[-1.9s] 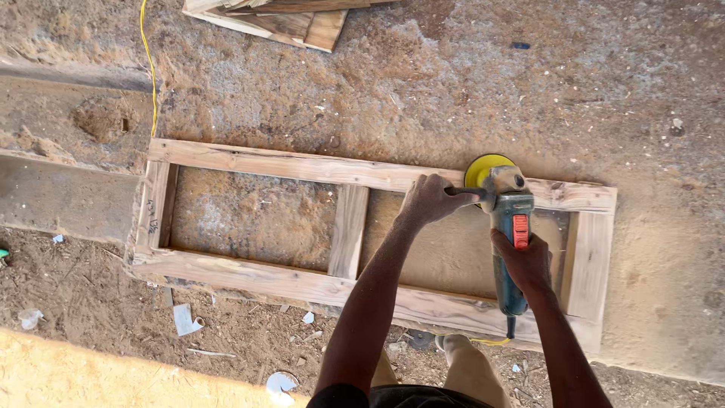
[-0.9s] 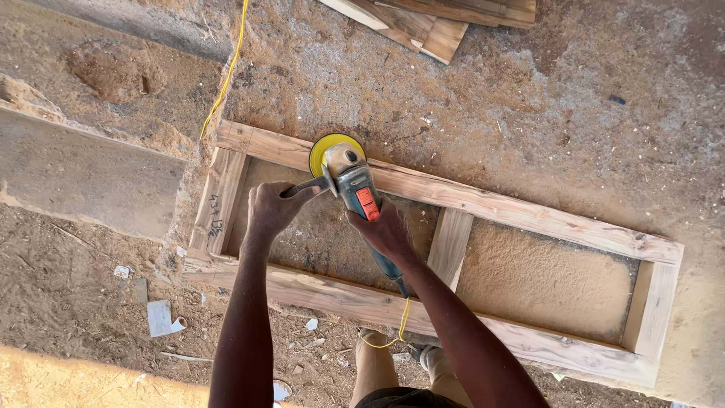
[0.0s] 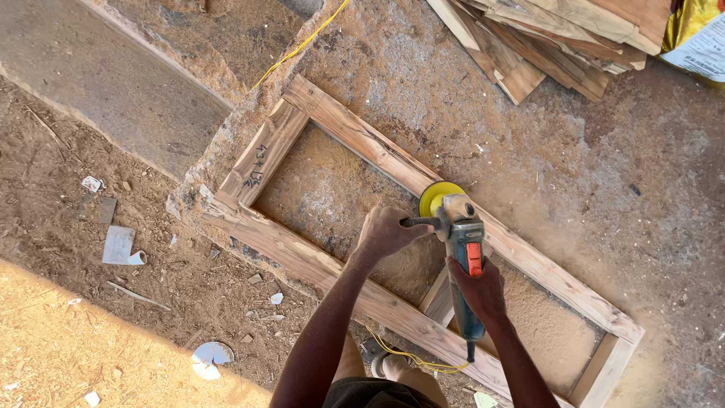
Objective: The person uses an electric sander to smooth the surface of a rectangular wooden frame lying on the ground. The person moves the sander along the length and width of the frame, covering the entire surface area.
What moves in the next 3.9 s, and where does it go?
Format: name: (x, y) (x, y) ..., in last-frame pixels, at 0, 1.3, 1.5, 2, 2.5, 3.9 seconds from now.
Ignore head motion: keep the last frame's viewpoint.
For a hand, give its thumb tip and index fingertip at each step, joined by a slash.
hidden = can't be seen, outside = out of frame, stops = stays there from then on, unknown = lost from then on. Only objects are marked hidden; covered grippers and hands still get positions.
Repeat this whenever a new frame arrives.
electric sander with yellow disc: (466, 252) (436, 216) (449, 224) (540, 279) (458, 233) (385, 203)
left hand: (432, 230)/(405, 237) (398, 201)/(375, 207) (409, 206)/(385, 211) (509, 247)/(485, 244) (433, 201)/(422, 196) (340, 185)/(320, 194)
right hand: (448, 261)/(460, 268) (423, 230)/(442, 230) (434, 234)/(456, 231) (526, 282)/(535, 288) (439, 236)/(449, 243) (367, 217)/(390, 218)

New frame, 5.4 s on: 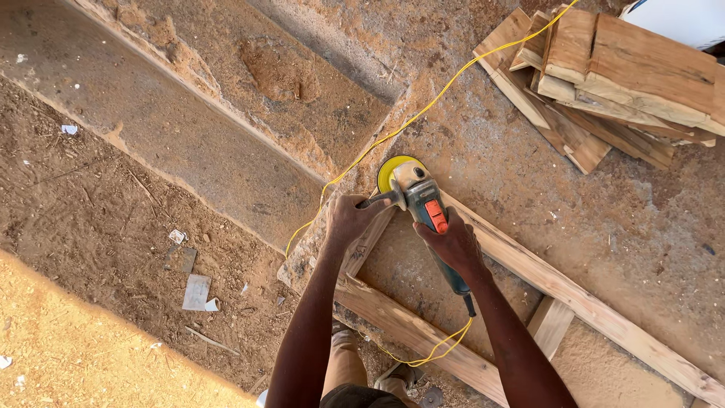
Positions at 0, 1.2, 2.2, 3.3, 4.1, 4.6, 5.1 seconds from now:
electric sander with yellow disc: (429, 213) (423, 241) (407, 228) (460, 282) (471, 291) (412, 259) (401, 260)
left hand: (388, 203)/(370, 218) (380, 244)/(364, 260) (366, 232)/(350, 243) (428, 258)/(403, 260) (438, 264)/(420, 265) (375, 242)/(357, 248) (359, 249)/(347, 255)
right hand: (417, 228)/(439, 225) (413, 262)/(435, 246) (397, 247)/(414, 237) (443, 288)/(456, 286) (453, 299)/(468, 299) (395, 273)/(415, 269) (385, 273)/(405, 267)

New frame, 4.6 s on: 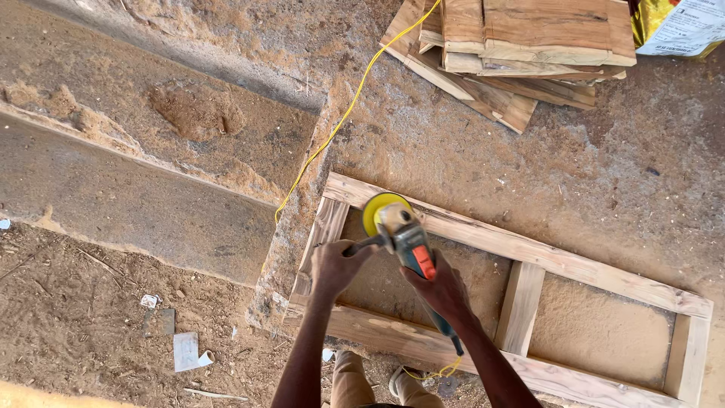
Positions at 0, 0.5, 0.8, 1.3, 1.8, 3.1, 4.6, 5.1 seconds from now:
electric sander with yellow disc: (415, 254) (404, 258) (458, 276) (449, 244) (370, 228) (544, 360) (409, 342) (423, 355)
left hand: (374, 248)/(359, 259) (361, 259)/(352, 267) (420, 261)/(401, 266) (414, 224)/(398, 224) (328, 234)/(318, 234) (491, 370)/(476, 362) (360, 357)/(347, 358) (373, 373)/(360, 371)
right hand: (402, 272)/(421, 261) (392, 276)/(411, 264) (443, 288)/(463, 285) (433, 252)/(447, 255) (361, 245)/(374, 229) (535, 375)/(545, 357) (407, 372)/(418, 349) (420, 382)/(432, 362)

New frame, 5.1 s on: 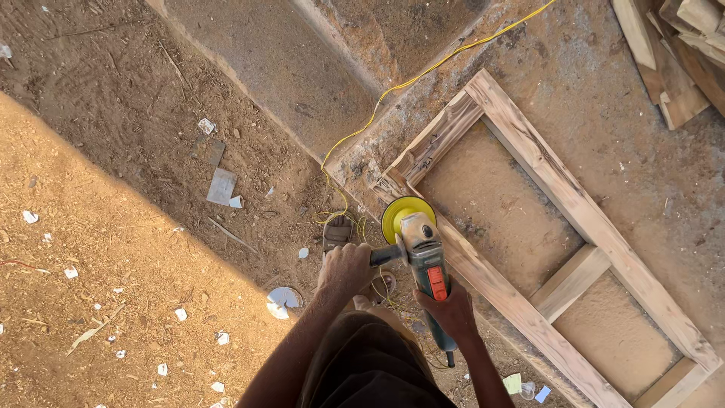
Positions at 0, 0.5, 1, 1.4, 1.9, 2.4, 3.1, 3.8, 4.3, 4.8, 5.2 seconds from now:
electric sander with yellow disc: (428, 272) (423, 273) (431, 254) (474, 296) (427, 259) (419, 257) (464, 304) (422, 304) (437, 315) (392, 279) (462, 335)
left hand: (376, 267)/(364, 260) (370, 265)/(358, 259) (376, 242)/(363, 241) (419, 270)/(414, 263) (372, 243)/(364, 239) (366, 245)/(357, 242) (413, 277)/(407, 268) (371, 285)/(365, 275) (386, 295)/(379, 283) (337, 271)/(326, 264) (416, 304)/(409, 296)
right hand: (415, 292)/(430, 283) (407, 295)/(420, 288) (416, 275)/(428, 271) (456, 313)/(460, 313) (412, 280)/(424, 275) (407, 279)/(420, 273) (447, 321)/(453, 320) (411, 325)/(426, 319) (421, 335)/(430, 330) (386, 306)/(404, 292) (447, 351)/(454, 348)

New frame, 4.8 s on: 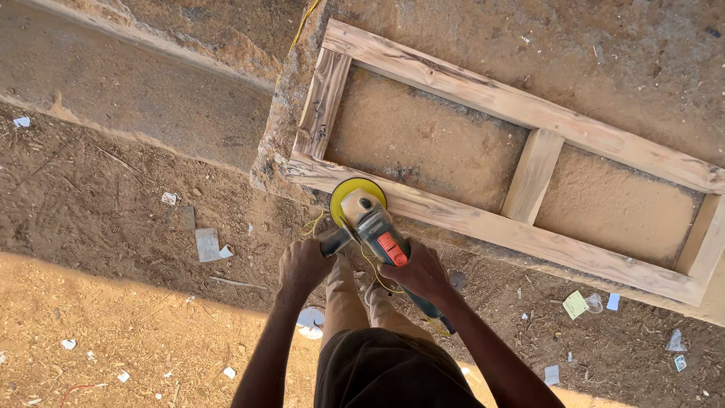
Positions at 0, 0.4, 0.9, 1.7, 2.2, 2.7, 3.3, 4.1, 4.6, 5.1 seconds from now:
electric sander with yellow disc: (384, 243) (480, 271) (359, 239) (546, 251) (397, 219) (384, 170) (376, 166) (386, 94) (372, 140) (352, 159)
left hand: (331, 254)/(320, 251) (424, 258)/(415, 253) (311, 253)/(300, 270) (523, 229)/(497, 231) (358, 224)/(343, 235) (336, 173)/(322, 193) (329, 171)/(315, 192) (343, 92)/(332, 118) (319, 147)/(308, 171) (336, 115)/(326, 144)
right hand: (380, 269)/(399, 250) (469, 293)/(479, 287) (371, 269)/(385, 247) (527, 271)/(532, 270) (398, 244)/(410, 226) (383, 198)/(397, 190) (375, 193)/(387, 187) (382, 122)/(397, 127) (377, 169)/(391, 166) (396, 148)/(418, 145)

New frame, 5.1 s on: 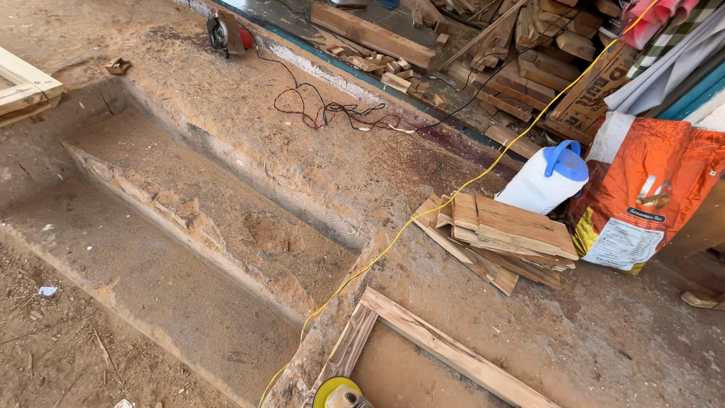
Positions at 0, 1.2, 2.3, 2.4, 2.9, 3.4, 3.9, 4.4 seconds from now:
electric sander with yellow disc: (349, 399) (398, 328) (397, 351) (382, 372) outside (427, 354) (440, 356) (402, 351)
left hand: (346, 360)/(330, 382) (369, 334)/(355, 354) (369, 358)/(354, 377) (353, 385)/outside outside (398, 361)/(384, 379) (413, 345)/(392, 352) (372, 347)/(356, 355)
right hand: (387, 396)/(400, 394) (398, 352)/(407, 351) (399, 376)/(406, 373) (386, 399)/(392, 390) outside (428, 378)/(436, 372) (433, 376)/(439, 382) (397, 372)/(404, 367)

